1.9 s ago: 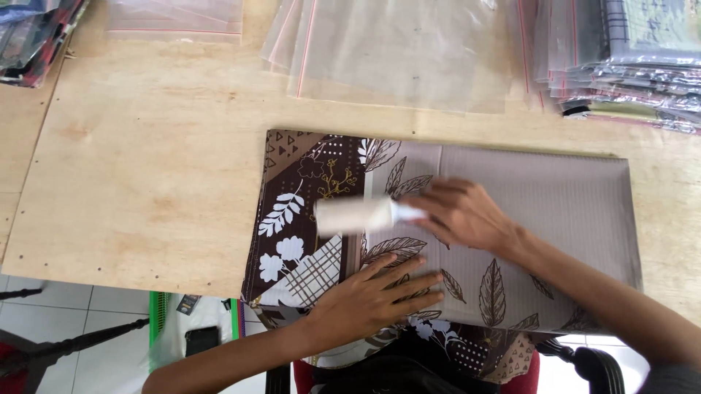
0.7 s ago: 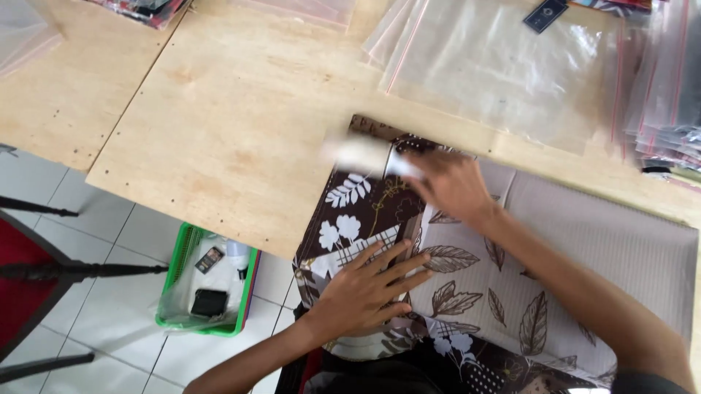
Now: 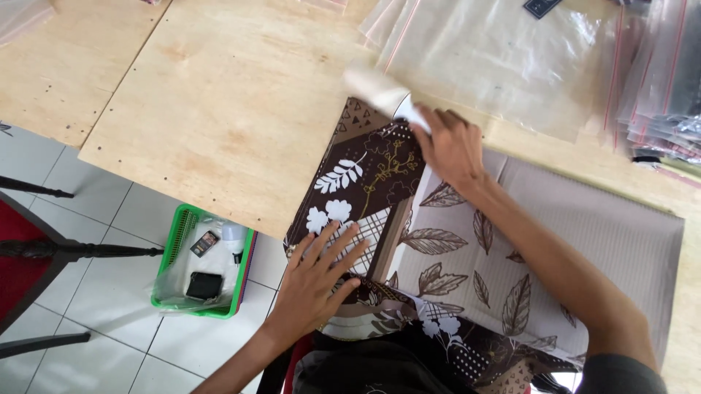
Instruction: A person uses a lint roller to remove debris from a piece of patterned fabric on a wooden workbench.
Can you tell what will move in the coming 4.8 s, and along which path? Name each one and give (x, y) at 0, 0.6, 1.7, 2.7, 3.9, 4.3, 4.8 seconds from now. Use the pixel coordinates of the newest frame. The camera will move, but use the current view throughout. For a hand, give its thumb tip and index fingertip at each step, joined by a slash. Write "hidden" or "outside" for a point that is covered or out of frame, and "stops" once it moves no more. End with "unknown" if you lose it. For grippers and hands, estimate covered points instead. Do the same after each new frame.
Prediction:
white lint roller: (389, 97) (378, 186) (405, 221) (426, 291) (464, 173) (618, 200) (525, 202)
left hand: (362, 280)/(370, 240) (407, 117)/(418, 130) (395, 109)/(415, 108) (417, 228)/(433, 191) (432, 165)/(435, 128) (434, 165)/(437, 123) (466, 185)/(485, 157)
right hand: (411, 119)/(412, 108) (414, 205)/(408, 191) (440, 243)/(432, 222) (467, 310)/(460, 285) (479, 226)/(465, 220) (592, 253)/(578, 245) (523, 256)/(508, 249)

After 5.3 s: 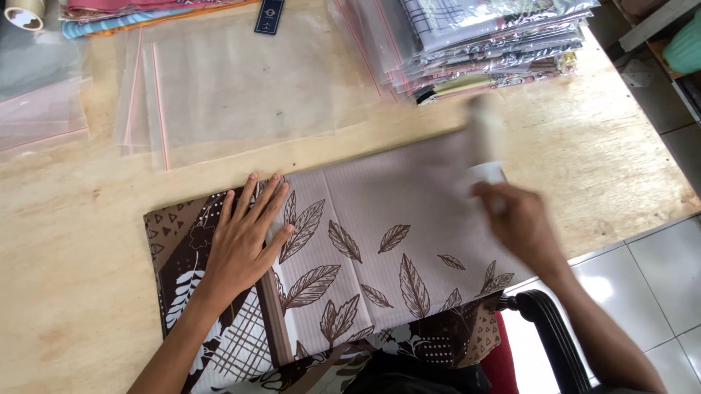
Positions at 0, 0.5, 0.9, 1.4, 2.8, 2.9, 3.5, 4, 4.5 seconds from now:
white lint roller: (487, 148) (456, 158) (385, 198) (510, 165) (540, 251) (530, 254) (561, 257) (340, 244) (250, 284)
left hand: (294, 229)/(290, 187) (294, 229)/(289, 188) (298, 229)/(289, 186) (298, 237)/(283, 183) (315, 272)/(309, 207) (317, 266)/(307, 206) (345, 319)/(332, 257) (384, 361)/(383, 312) (329, 364)/(304, 333)
right hand: (482, 197)/(469, 193) (462, 208)/(450, 202) (407, 250)/(384, 250) (506, 213)/(495, 211) (533, 306)/(519, 295) (527, 320)/(507, 315) (558, 313)/(547, 299) (377, 241)/(365, 226) (292, 267)/(277, 258)

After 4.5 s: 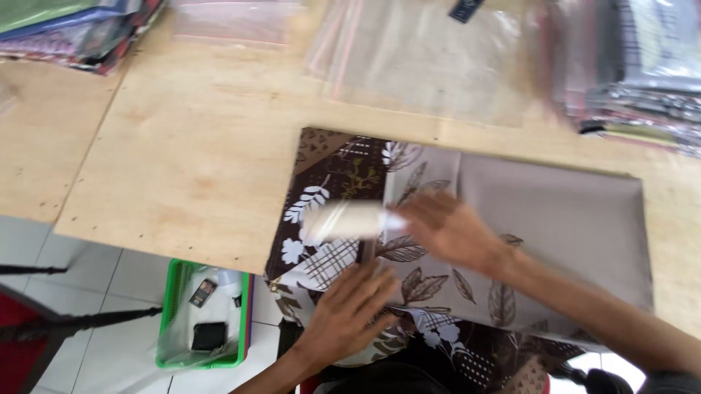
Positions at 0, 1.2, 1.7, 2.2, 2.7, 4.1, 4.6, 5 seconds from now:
white lint roller: (361, 220) (317, 173) (325, 118) (329, 193) (326, 200) (311, 187) (353, 144) (378, 178)
left hand: (399, 319)/(397, 280) (329, 296)/(322, 263) (328, 297)/(312, 257) (334, 128)/(353, 148) (327, 123)/(349, 131) (349, 293)/(352, 254) (336, 198)/(313, 153) (365, 158)/(352, 124)
right hand: (403, 224)/(393, 210) (355, 181)/(344, 167) (361, 137)/(356, 124) (367, 209)/(361, 195) (365, 219)/(363, 207) (350, 192)/(339, 181) (381, 203)/(356, 193) (391, 226)/(377, 224)

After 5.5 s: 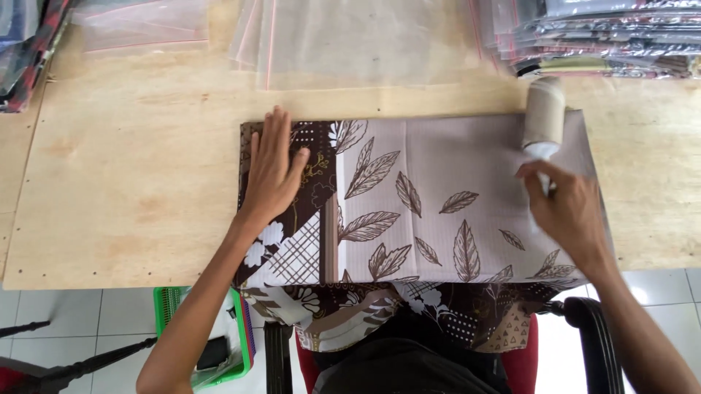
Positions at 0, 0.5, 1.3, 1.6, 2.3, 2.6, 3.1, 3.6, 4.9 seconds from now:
white lint roller: (542, 131) (342, 258) (435, 258) (562, 249) (517, 254) (618, 249) (553, 227) (344, 170) (272, 215)
left hand: (307, 150)/(286, 111) (316, 221)/(317, 182) (334, 228)/(326, 186) (334, 229)/(325, 187) (334, 230)/(322, 187) (332, 230)/(322, 185) (329, 248)/(329, 225) (370, 303)/(378, 272) (248, 351)/(298, 327)
right hand: (530, 176)/(519, 175) (356, 312)/(343, 310) (444, 317)/(433, 316) (563, 305)/(543, 302) (517, 313)/(503, 306) (587, 301)/(569, 301) (545, 288)/(575, 274) (378, 179)/(372, 164) (309, 203)/(298, 191)

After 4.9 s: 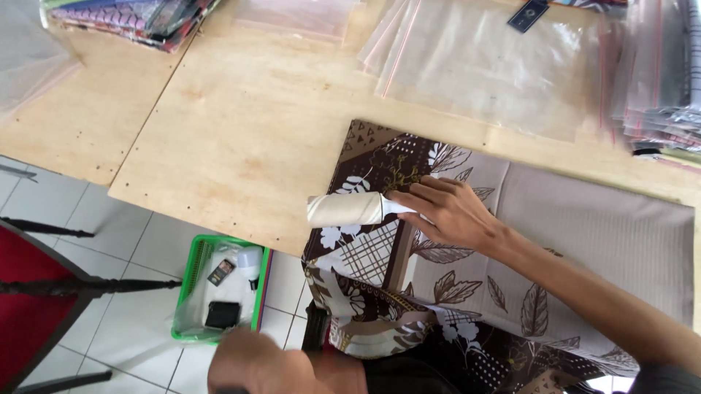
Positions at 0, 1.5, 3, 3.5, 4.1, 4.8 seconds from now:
white lint roller: (361, 208) (372, 198) (370, 214) (377, 202) (377, 228) (378, 268)
left hand: (328, 322)/(378, 317) (377, 274)/(380, 241) (395, 120)/(408, 139) (393, 118)/(410, 132) stops
right hand: (400, 208)/(391, 194) (407, 201)/(400, 190) (406, 232)/(399, 222) (409, 231)/(403, 218) (413, 253)/(407, 242) (417, 283)/(408, 266)

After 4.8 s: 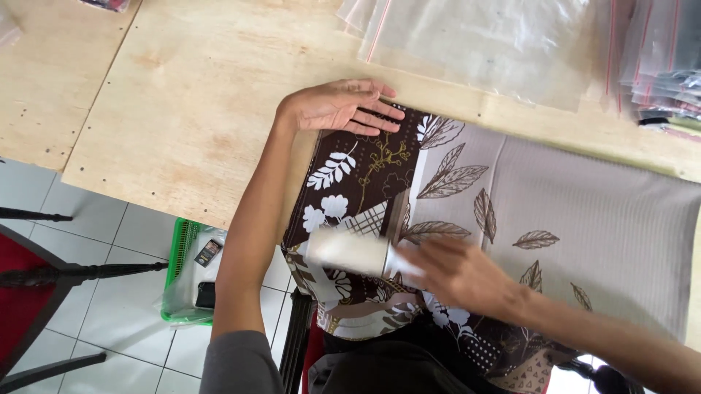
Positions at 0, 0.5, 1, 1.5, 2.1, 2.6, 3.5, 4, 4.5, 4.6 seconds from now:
white lint roller: (365, 255) (385, 211) (505, 267) (623, 324) outside outside outside hidden hidden hidden
brown leaf-patterned fabric: (480, 247) (480, 247) (480, 247) (480, 247) (480, 247) (473, 249) (525, 201) (506, 164) (520, 178) (520, 178)
left hand: (379, 91)/(397, 96) (381, 94)/(394, 97) (400, 221)/(403, 179) (403, 221)/(402, 180) (401, 205)/(400, 163) (363, 100)/(364, 96) outside outside (400, 13)/outside (392, 73)/(372, 22)
right hand: (407, 270)/(396, 253) (398, 292)/(374, 292) (491, 327)/(475, 324) (585, 376)/(553, 362) (700, 358)/(685, 343) (647, 188)/(668, 163) outside unknown

